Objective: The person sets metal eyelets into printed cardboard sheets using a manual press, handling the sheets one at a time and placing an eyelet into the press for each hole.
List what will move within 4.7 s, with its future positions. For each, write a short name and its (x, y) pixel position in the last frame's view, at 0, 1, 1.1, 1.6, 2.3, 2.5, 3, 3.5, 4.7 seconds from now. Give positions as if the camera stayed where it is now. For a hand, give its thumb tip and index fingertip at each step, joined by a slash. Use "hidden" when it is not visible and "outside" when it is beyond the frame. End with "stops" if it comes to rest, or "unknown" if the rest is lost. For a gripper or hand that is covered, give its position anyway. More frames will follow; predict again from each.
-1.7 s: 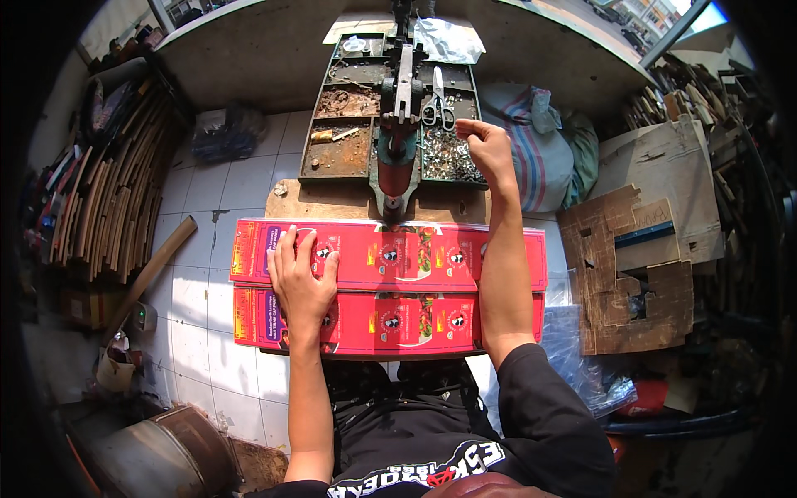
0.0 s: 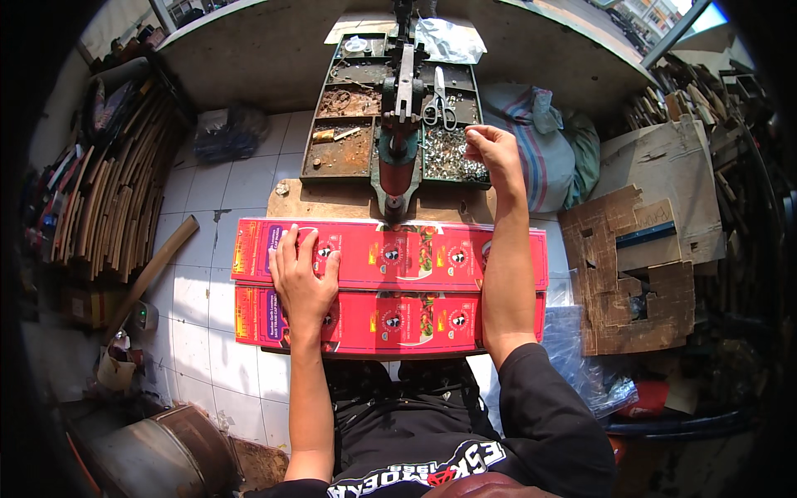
right hand: (469, 129)/(465, 133) (473, 138)/(468, 133) (471, 140)/(465, 134) (462, 142)/(462, 137) (444, 164)/(452, 148) (443, 161)/(452, 146) (440, 163)/(449, 149) (455, 153)/(451, 147) (456, 155)/(453, 146)

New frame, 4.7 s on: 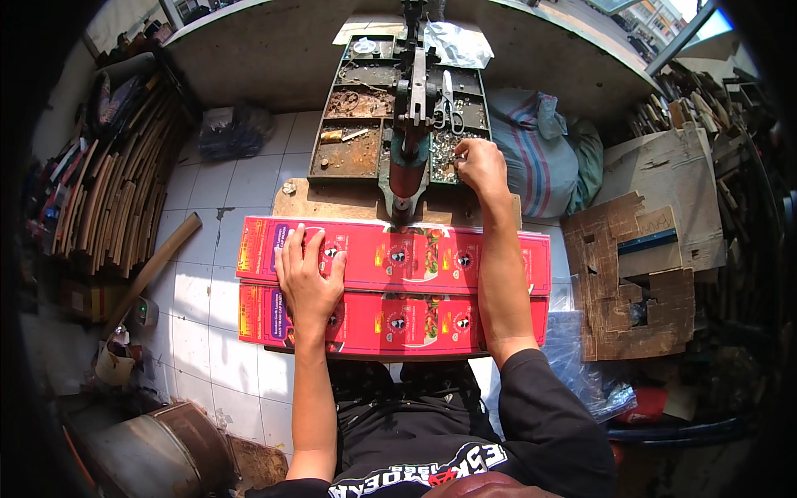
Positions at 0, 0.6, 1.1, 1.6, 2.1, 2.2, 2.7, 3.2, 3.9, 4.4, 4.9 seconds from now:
right hand: (462, 160)/(459, 150) (469, 143)/(466, 139) (491, 124)/(484, 119) (484, 136)/(477, 120) (473, 149)/(461, 128) (466, 152)/(457, 132) (441, 167)/(447, 143) (456, 165)/(451, 150) (457, 159)/(453, 154) stops

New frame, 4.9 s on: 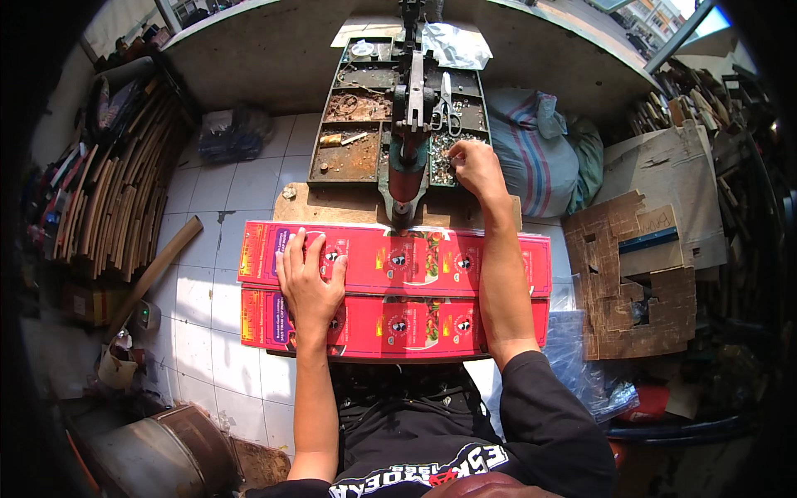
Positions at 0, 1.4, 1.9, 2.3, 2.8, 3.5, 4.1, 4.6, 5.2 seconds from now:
small metal eyelet: hidden hidden hidden hidden hidden (462, 138) (465, 134) (466, 128) (411, 201)
right hand: (456, 159)/(453, 156) (464, 156)/(456, 152) (465, 153)/(460, 148) (469, 147)/(464, 141) (465, 140)/(465, 136) (467, 135)/(468, 135) (467, 134)/(468, 129) (468, 125)/(467, 122) (411, 200)/(413, 193)

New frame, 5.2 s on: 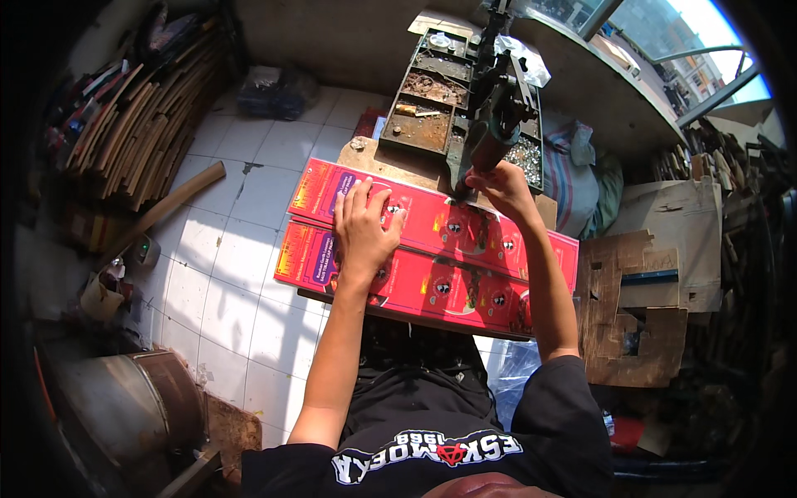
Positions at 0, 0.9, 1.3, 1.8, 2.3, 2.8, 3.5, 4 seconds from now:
left hand: (400, 213)/(386, 193) (392, 209)/(380, 190) (298, 227)/(283, 211) (281, 242)/(272, 231) (278, 242)/(272, 232) (282, 243)/(275, 232) (281, 243)/(274, 239) (274, 247)/(268, 241)
right hand: (469, 180)/(472, 174) (486, 176)/(478, 174) (570, 286)/(582, 279) (554, 317)/(569, 308) (553, 318)/(567, 310) (519, 369)/(506, 373) (560, 360)/(559, 355) (555, 323)/(568, 315)

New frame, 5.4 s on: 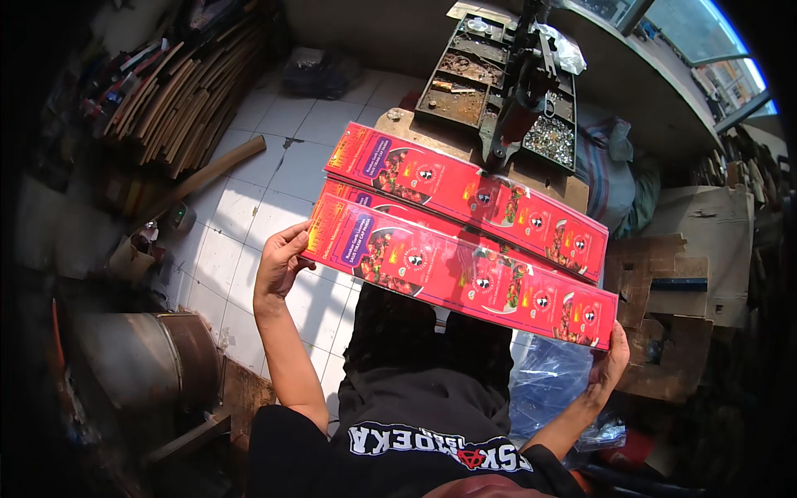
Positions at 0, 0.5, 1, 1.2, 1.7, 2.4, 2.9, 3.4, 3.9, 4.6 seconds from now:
red printed cardboard sheet with grey back: (466, 276) (467, 311) (465, 310) (503, 297) (512, 262) (510, 258) (512, 259) (512, 263) (488, 282) (487, 278)
left hand: (304, 231)/(315, 221) (287, 291)/(309, 205) (396, 228)/(396, 191) (472, 207)/(476, 190) (480, 176)/(482, 172) (480, 178)/(482, 170) (478, 172)/(483, 170) (477, 173)/(482, 171) (442, 202)/(449, 193) (439, 206)/(446, 197)
right hand: (618, 327)/(611, 324) (650, 375)/(640, 366) (560, 380)/(560, 354) (535, 352)/(544, 321) (539, 314)/(552, 280) (540, 315)/(552, 283) (540, 313)/(552, 282) (539, 311)/(550, 281) (553, 284)/(552, 270) (555, 139)/(553, 132)

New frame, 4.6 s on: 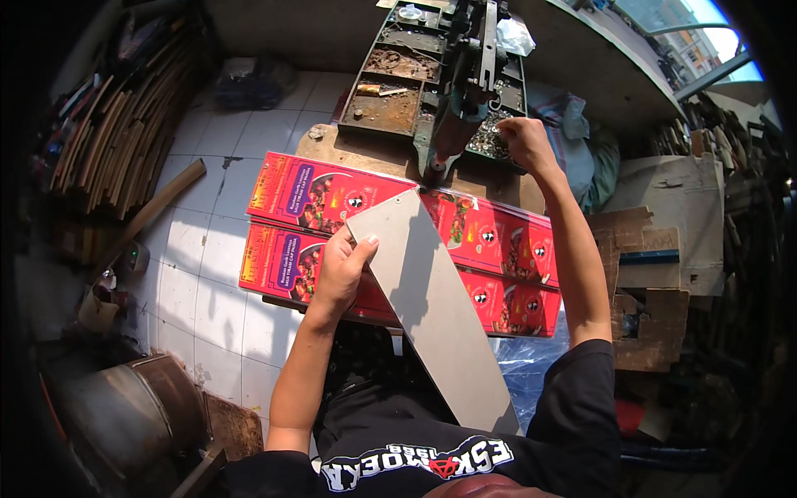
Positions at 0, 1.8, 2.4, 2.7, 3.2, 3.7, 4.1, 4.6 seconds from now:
red printed cardboard sheet with grey back: (437, 309) (442, 309) (481, 283) (482, 275) (480, 275) (483, 290) (493, 318) (489, 306)
small metal eyelet: (400, 198) (406, 196) (471, 162) (471, 160) (472, 161) (472, 162) (503, 178) (387, 226)
small metal eyelet: (499, 127) hidden hidden hidden hidden (439, 171) (448, 187) (420, 184)
left hand: (373, 238)/(381, 224) (382, 235)/(391, 220) (439, 206)/(441, 194) (439, 208)/(439, 192) (439, 211)/(439, 193) (438, 217)/(438, 201) (434, 258)/(439, 224) (319, 254)/(375, 223)
right hand: (503, 133)/(499, 126) (489, 222)/(482, 202) (510, 302)/(521, 268) (511, 296)/(520, 264) (512, 297)/(519, 265) (512, 303)/(517, 272) (553, 392)/(468, 357) (504, 378)/(535, 314)

